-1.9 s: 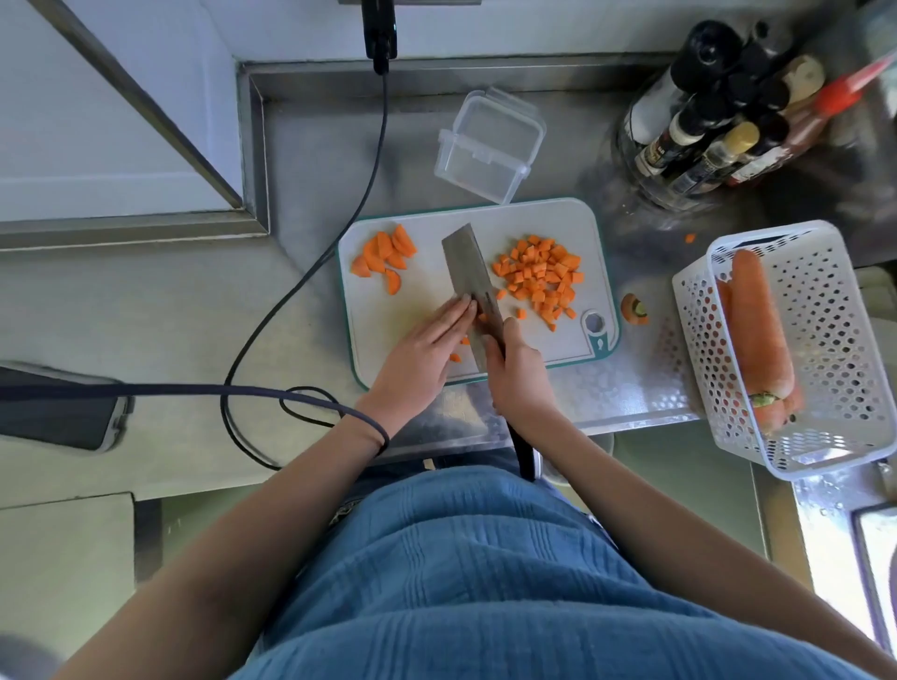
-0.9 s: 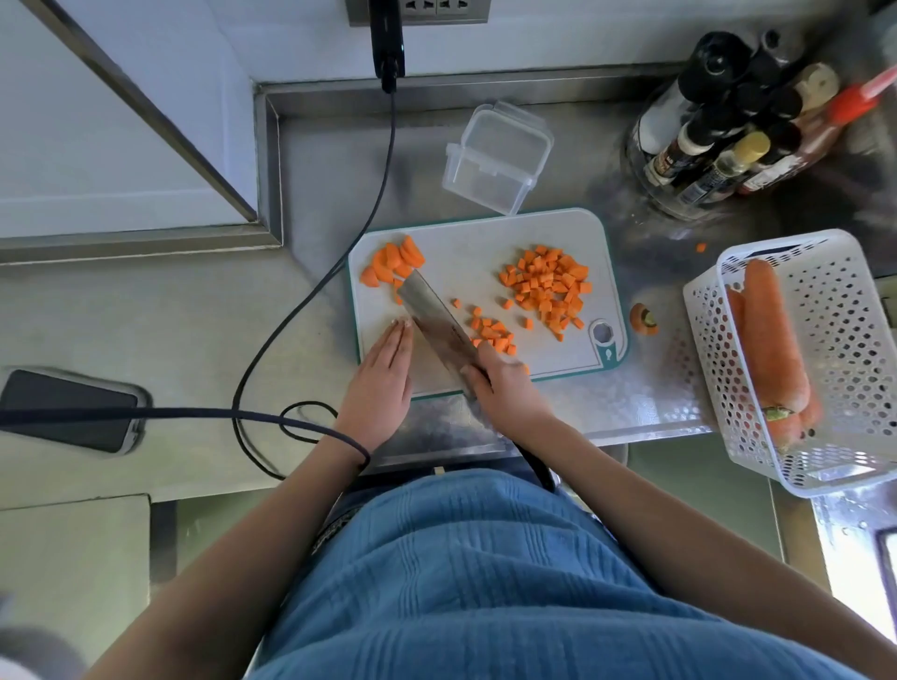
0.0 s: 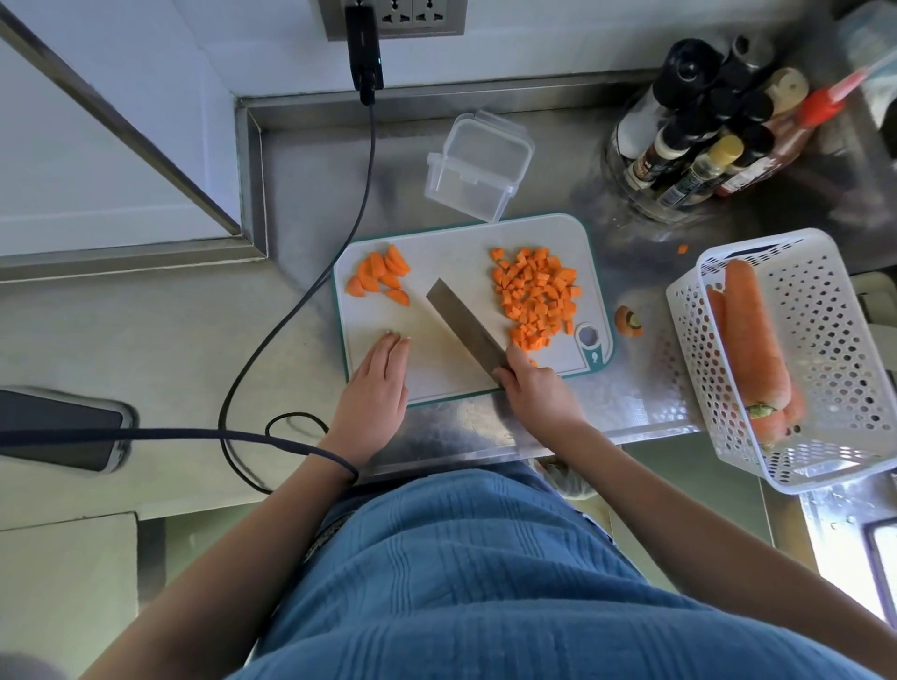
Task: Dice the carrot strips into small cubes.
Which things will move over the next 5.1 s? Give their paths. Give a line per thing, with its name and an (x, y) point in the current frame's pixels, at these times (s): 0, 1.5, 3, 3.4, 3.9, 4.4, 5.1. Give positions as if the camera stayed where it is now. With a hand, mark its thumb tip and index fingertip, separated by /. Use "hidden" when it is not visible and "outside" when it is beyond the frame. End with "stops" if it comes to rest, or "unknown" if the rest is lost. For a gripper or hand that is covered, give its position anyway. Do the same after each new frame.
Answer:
kitchen knife with black handle: (472, 332) (522, 341) (515, 325) (514, 316) (496, 324) (496, 315) (489, 309)
half-moon carrot slice: (397, 261) (397, 261) (397, 266) (411, 255) (441, 358) stops
left hand: (396, 382)/(403, 342) (482, 288)/(493, 266) (394, 273)/(402, 253) (395, 283)/(399, 254) (426, 357)/(431, 353) (376, 289)/(354, 241) (381, 299)/(358, 271)
right hand: (500, 366)/(510, 364) (549, 365)/(567, 360) (552, 362)/(567, 378) (551, 356)/(566, 371) (532, 360)/(547, 377) (531, 356)/(544, 371) (523, 347)/(533, 363)

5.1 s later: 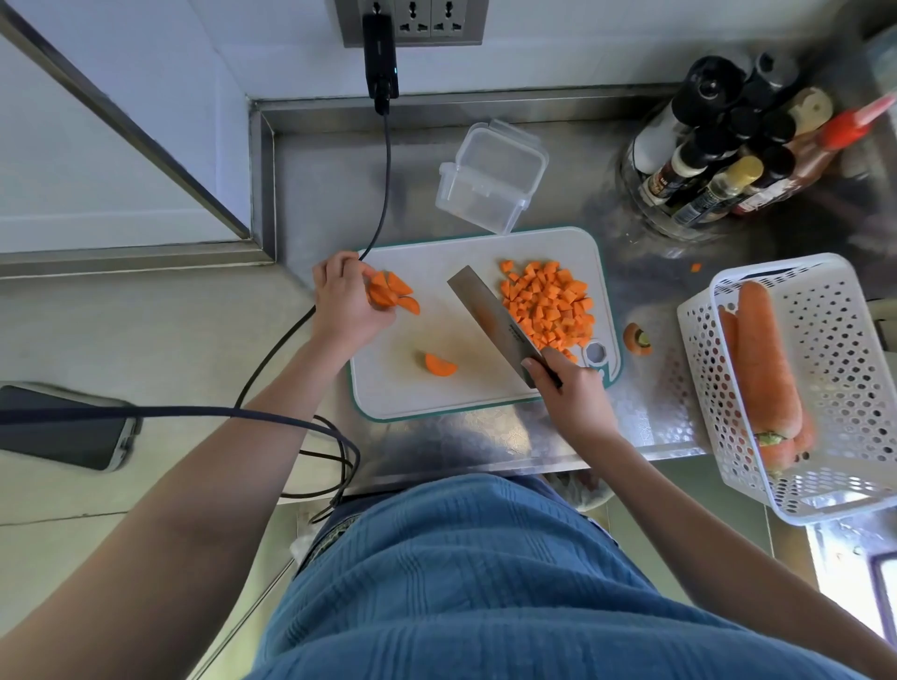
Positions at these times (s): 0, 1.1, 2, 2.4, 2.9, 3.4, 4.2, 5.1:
kitchen knife with black handle: (496, 322) (494, 328) (505, 332) (492, 329) (504, 337) (495, 328) (499, 332) (453, 348)
half-moon carrot slice: (440, 366) (440, 366) (440, 366) (426, 365) (432, 356) (409, 369) (420, 375) (442, 367)
half-moon carrot slice: (369, 278) (374, 299) (416, 339) (433, 355) (435, 350) (410, 363) (420, 370) (441, 364)
left hand: (387, 307)/(366, 278) (391, 306)/(390, 295) (423, 376)/(427, 360) (405, 376)/(410, 356) (417, 364)/(417, 348) (391, 373)/(391, 358) (374, 359)/(404, 360) (442, 378)/(432, 351)
right hand: (529, 363)/(538, 379) (526, 371)/(534, 388) (531, 374)/(540, 396) (520, 369)/(530, 392) (530, 377)/(540, 400) (523, 369)/(532, 391) (526, 374)/(530, 393) (479, 390)/(482, 398)

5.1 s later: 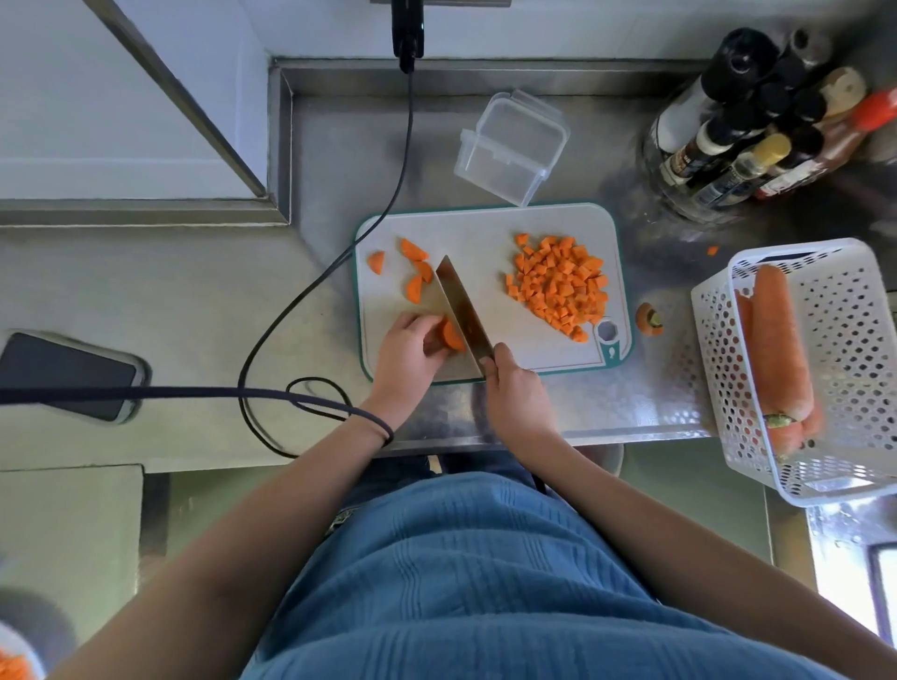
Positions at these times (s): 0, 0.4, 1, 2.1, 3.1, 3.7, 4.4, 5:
kitchen knife with black handle: (465, 317) (483, 307) (463, 299) (515, 288) (550, 291) (543, 295) (499, 293) (493, 292)
half-moon carrot slice: (453, 335) (461, 329) (458, 331) (477, 333) (491, 338) (480, 335) (476, 340) (475, 341)
left hand: (452, 348)/(442, 320) (455, 341)/(442, 325) (453, 322)/(446, 347) (446, 341)/(482, 306) (494, 321)/(497, 323) (467, 316)/(467, 306) (477, 355)/(479, 322) (475, 353)/(474, 334)
right hand: (489, 360)/(491, 369) (499, 352)/(501, 365) (481, 343)/(485, 354) (528, 332)/(530, 351) (559, 337)/(562, 356) (554, 341)/(553, 359) (507, 336)/(511, 352) (501, 334)/(507, 350)

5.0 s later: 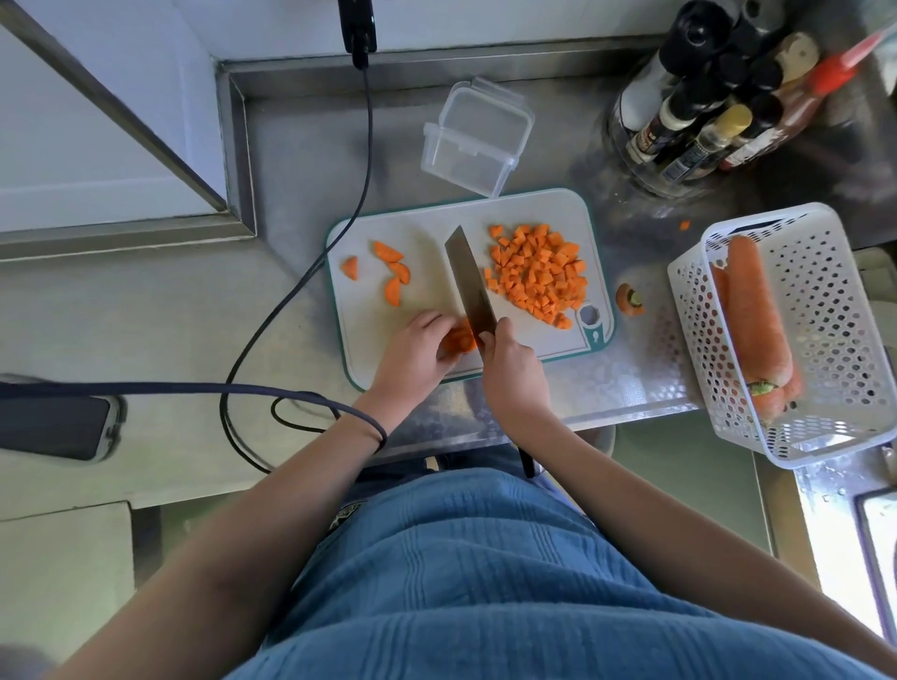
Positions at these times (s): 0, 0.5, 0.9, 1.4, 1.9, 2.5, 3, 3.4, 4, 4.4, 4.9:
kitchen knife with black handle: (472, 289) (465, 288) (495, 280) (470, 286) (458, 290) (480, 278) (451, 292) (445, 290) (488, 282) (454, 304) (514, 261)
half-moon carrot slice: (460, 339) (459, 341) (462, 337) (457, 335) (455, 332) (457, 335) (451, 332) (450, 330) (465, 313) hidden hidden
left hand: (460, 351)/(458, 332) (460, 352)/(454, 334) (455, 350)/(460, 332) (450, 346)/(453, 338) (452, 349)/(448, 351) (452, 353)/(445, 338) (453, 345)/(457, 343) (443, 351)/(439, 356) (443, 320)/(448, 319) (400, 339)/(404, 329) (461, 338)/(496, 284)
right hand: (485, 330)/(493, 345) (484, 330)/(493, 343) (506, 324)/(512, 343) (486, 333)/(491, 351) (482, 344)/(483, 350) (501, 332)/(503, 341) (480, 353)/(491, 319) (475, 340)/(485, 323) (501, 324)/(507, 345) (479, 340)/(484, 351) (531, 301)/(529, 319)

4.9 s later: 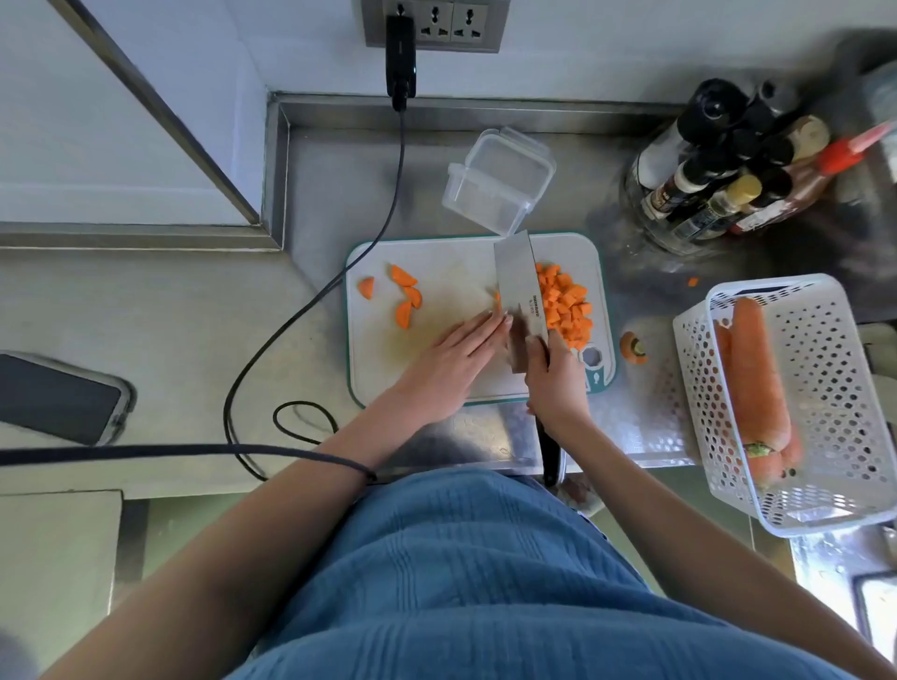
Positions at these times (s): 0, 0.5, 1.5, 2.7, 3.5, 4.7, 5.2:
kitchen knife with black handle: (521, 299) (546, 288) (499, 286) (488, 294) (489, 295) (486, 303) (485, 304)
small stack of carrot slices: (406, 308) (406, 308) (406, 308) (413, 322) (418, 332) (419, 361) (408, 350)
left hand: (464, 367)/(502, 319) (456, 371)/(480, 343) (377, 294)/(406, 268) (414, 345)/(413, 314) (416, 313)/(418, 307) (396, 362)/(429, 345) (400, 358)/(402, 343)
right hand: (534, 338)/(531, 356) (555, 328)/(552, 348) (517, 324)/(516, 343) (504, 333)/(507, 353) stops

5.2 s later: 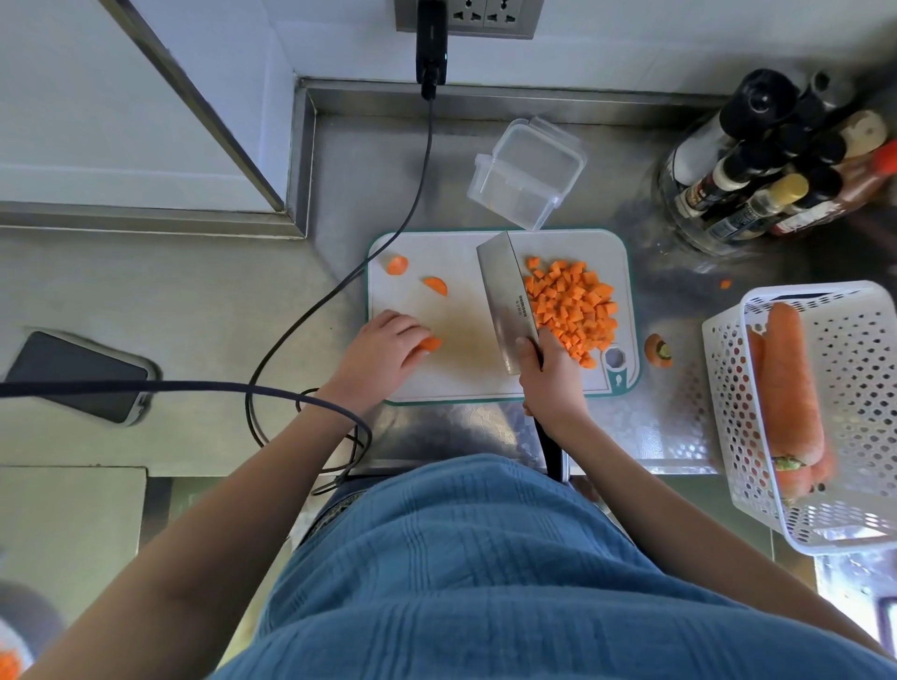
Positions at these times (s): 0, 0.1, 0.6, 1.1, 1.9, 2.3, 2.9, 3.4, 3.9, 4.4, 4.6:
kitchen knife with black handle: (509, 300) (507, 300) (507, 298) (516, 296) (514, 299) (519, 302) (521, 299) (509, 307) (485, 314) (488, 309) (479, 305)
small stack of carrot slices: (429, 344) (430, 339) (447, 345) (448, 344) (451, 342) (451, 339) (457, 347) (465, 345) stops
half-moon carrot slice: (435, 285) (435, 285) (435, 285) (439, 285) (453, 339) (450, 336) (457, 345) (465, 344) stops
left hand: (420, 351)/(422, 336) (422, 348)/(424, 333) (436, 349)/(437, 337) (413, 300)/(431, 269) (457, 351)/(452, 331) (447, 346)/(440, 333) (447, 352)/(455, 342) (418, 335)/(433, 309) (463, 364)/(460, 343) (463, 346)/(465, 362) (463, 344)/(461, 356)
right hand: (524, 337)/(525, 355) (523, 337)/(525, 355) (524, 334)/(524, 352) (532, 334)/(532, 355) (531, 339)/(531, 357) (535, 341)/(533, 359) (536, 339)/(534, 357) (524, 350)/(526, 363) (498, 360)/(505, 353) (496, 357)/(501, 363) (489, 356)/(497, 348)

